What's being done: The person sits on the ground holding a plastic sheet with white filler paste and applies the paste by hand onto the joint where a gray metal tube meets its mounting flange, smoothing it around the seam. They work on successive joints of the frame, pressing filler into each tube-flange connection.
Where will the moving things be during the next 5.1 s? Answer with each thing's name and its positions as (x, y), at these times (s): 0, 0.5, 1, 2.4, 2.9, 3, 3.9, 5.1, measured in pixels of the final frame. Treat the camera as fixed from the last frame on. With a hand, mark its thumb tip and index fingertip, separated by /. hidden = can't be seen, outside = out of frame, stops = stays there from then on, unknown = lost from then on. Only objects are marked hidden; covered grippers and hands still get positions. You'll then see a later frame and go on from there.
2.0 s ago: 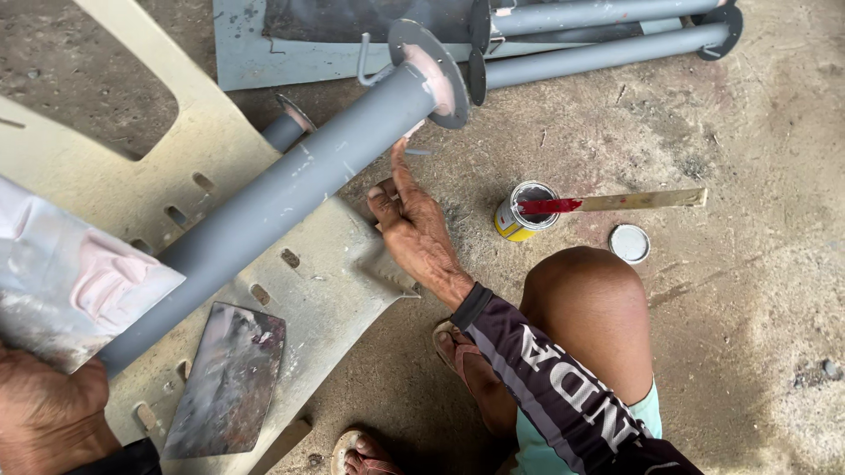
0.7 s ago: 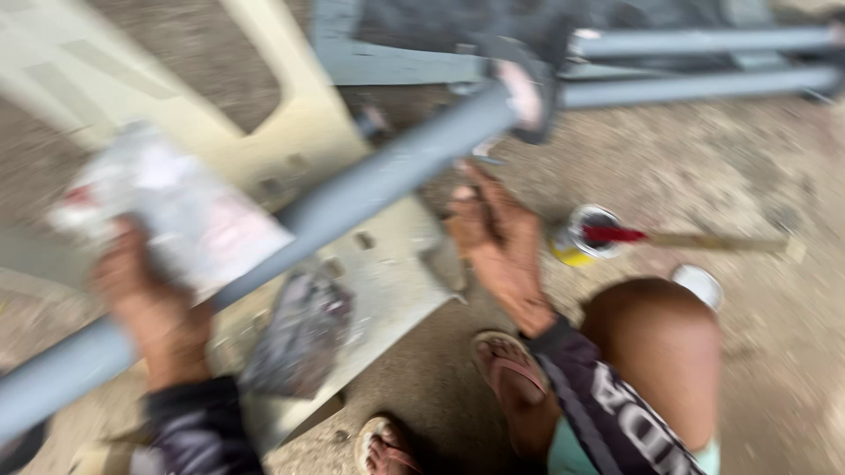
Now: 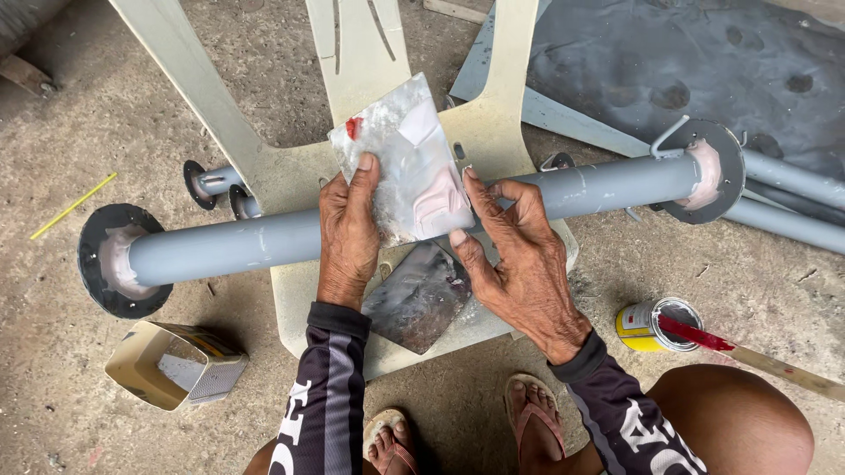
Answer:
mixing sheet with pinkish-white filler paste: (403, 161) (392, 167) (356, 190) (335, 213) (334, 214) (333, 216) (334, 216) (416, 199)
left hand: (366, 156)/(389, 183) (358, 161)/(371, 196) (309, 176)/(341, 158) (286, 207)/(315, 188) (286, 208)/(311, 188) (285, 207)/(311, 187) (286, 210)/(313, 187) (375, 201)/(405, 219)
right hand: (451, 237)/(468, 173) (454, 257)/(456, 224) (666, 224)/(677, 193) (607, 225)/(659, 201) (628, 220)/(668, 195) (623, 218)/(665, 194) (591, 212)/(649, 198) (460, 295)/(454, 243)

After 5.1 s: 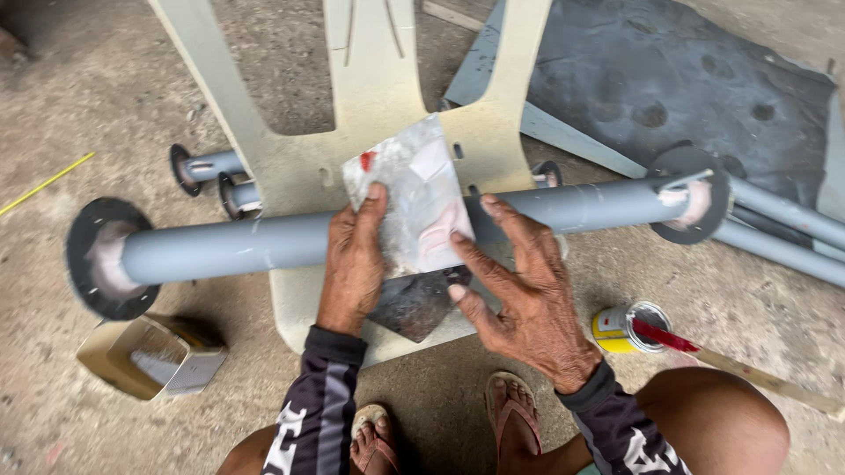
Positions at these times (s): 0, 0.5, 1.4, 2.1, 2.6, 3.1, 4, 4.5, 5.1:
mixing sheet with pinkish-white filler paste: (415, 195) (352, 198) (337, 200) (343, 200) (347, 202) (347, 203) (383, 193) (397, 174) (397, 167)
left hand: (376, 194)/(402, 215) (311, 191)/(332, 174) (294, 191)/(310, 181) (300, 192)/(322, 178) (305, 192)/(328, 183) (306, 196)/(329, 186) (342, 175)/(375, 162) (349, 167)/(384, 149) (350, 166)/(382, 147)
right hand: (454, 290)/(452, 240) (628, 238)/(656, 214) (591, 216)/(637, 199) (648, 249)/(690, 210) (640, 233)/(740, 193) (628, 241)/(725, 203) (466, 235)/(481, 163) (437, 238)/(432, 176) (478, 222)/(515, 122)

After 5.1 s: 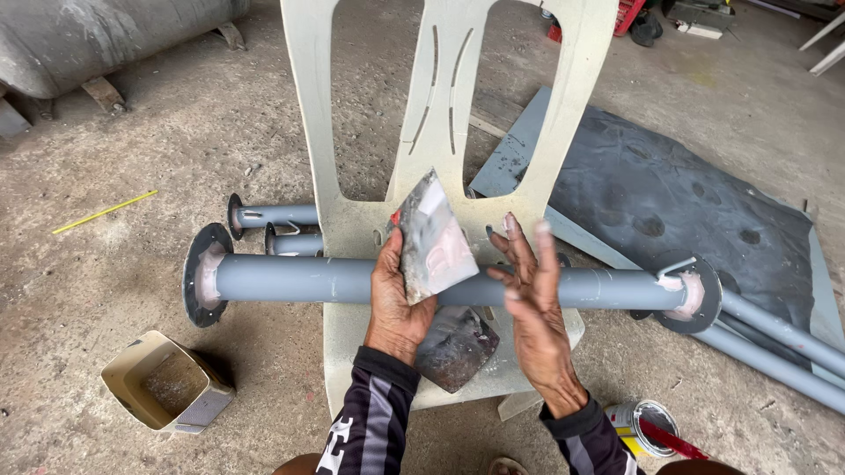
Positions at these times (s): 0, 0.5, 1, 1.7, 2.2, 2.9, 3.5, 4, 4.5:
mixing sheet with pinkish-white filler paste: (432, 240) (396, 249) (368, 237) (373, 252) (376, 253) (363, 286) (400, 272) (445, 265) (465, 249)
long gray metal tube with flanges and hooks: (462, 288) (462, 288) (462, 288) (462, 288) (462, 288) (437, 304) (444, 308) (501, 311) (533, 312)
left hand: (393, 234)/(421, 222) (365, 237)/(390, 217) (333, 229)/(364, 206) (335, 241)/(363, 222) (336, 241)/(361, 226) (328, 270)/(356, 247) (373, 252)/(398, 221) (411, 246)/(434, 246) (435, 259)/(455, 285)
right hand: (508, 293)/(544, 216) (476, 340)/(499, 247) (598, 363)/(647, 315) (623, 324)/(696, 306) (636, 339)/(696, 312) (723, 277)/(665, 278) (688, 295)/(677, 261) (710, 282)/(687, 260) (738, 300)/(754, 276)

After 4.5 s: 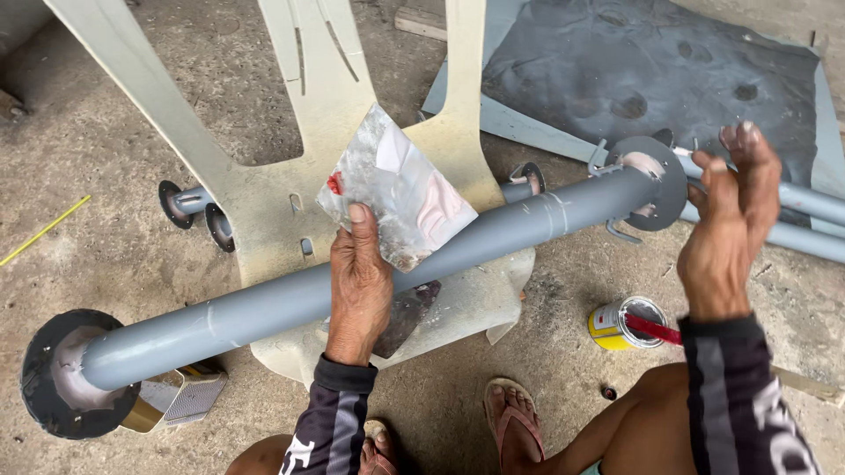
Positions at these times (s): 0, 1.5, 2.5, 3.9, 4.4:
mixing sheet with pinkish-white filler paste: (396, 189) (385, 213) (353, 216) stops
left hand: (360, 210)/(399, 230) (351, 225)/(377, 245) (315, 232)/(334, 228) (313, 237)/(337, 245) (312, 231)/(332, 228)
right hand: (710, 176)/(731, 143) (599, 296)/(598, 265) (580, 250)/(612, 223) (557, 246)/(612, 226) (526, 264)/(566, 237)

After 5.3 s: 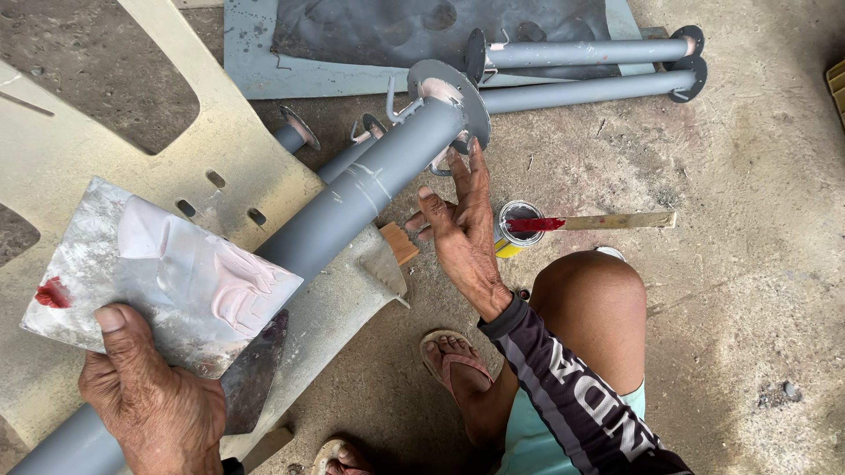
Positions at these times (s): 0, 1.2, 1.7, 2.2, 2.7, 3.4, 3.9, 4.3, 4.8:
mixing sheet with pinkish-white filler paste: (161, 274) (164, 276) (196, 272) (250, 250) (252, 249) (265, 291) (271, 310) (273, 312) (270, 318)
left hand: (110, 321)/(160, 312) (111, 318)/(151, 296) (151, 301)/(187, 314) (210, 271)/(265, 295) (219, 271)/(264, 311) (225, 321)/(270, 321) (228, 333)/(257, 314) (230, 337)/(257, 322) (225, 340)/(250, 320)
right hand: (422, 193)/(480, 136) (459, 191)/(487, 134) (449, 240)/(475, 166) (356, 349)/(327, 248) (342, 357)/(315, 263) (478, 142)/(464, 114) (483, 156)/(475, 126) (470, 158)/(471, 120) (439, 175)/(456, 139)

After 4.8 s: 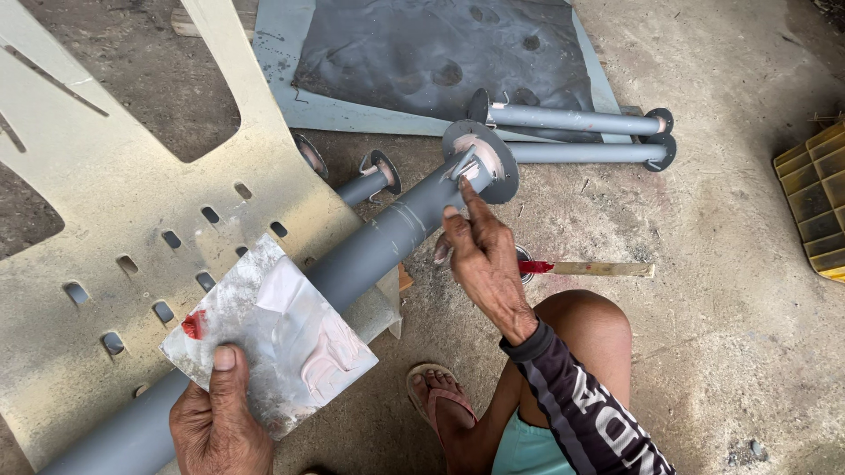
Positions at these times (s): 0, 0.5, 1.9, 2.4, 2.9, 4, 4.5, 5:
mixing sheet with pinkish-white filler paste: (269, 335) (270, 336) (280, 314) (252, 327) (251, 328) (243, 336) (266, 323) (229, 339)
left hand: (224, 352)/(247, 336) (223, 354)/(243, 335) (233, 333)/(280, 352) (201, 351)/(229, 330) (197, 349)/(217, 325) (192, 355)/(209, 331) (201, 340)/(237, 310) (152, 347)/(205, 283)
right hand: (449, 211)/(463, 181) (448, 209)/(474, 177) (434, 324)/(430, 304) (475, 205)/(481, 176) (449, 203)/(468, 168) (456, 206)/(465, 168) (483, 273)/(439, 234) (356, 436)/(292, 343)

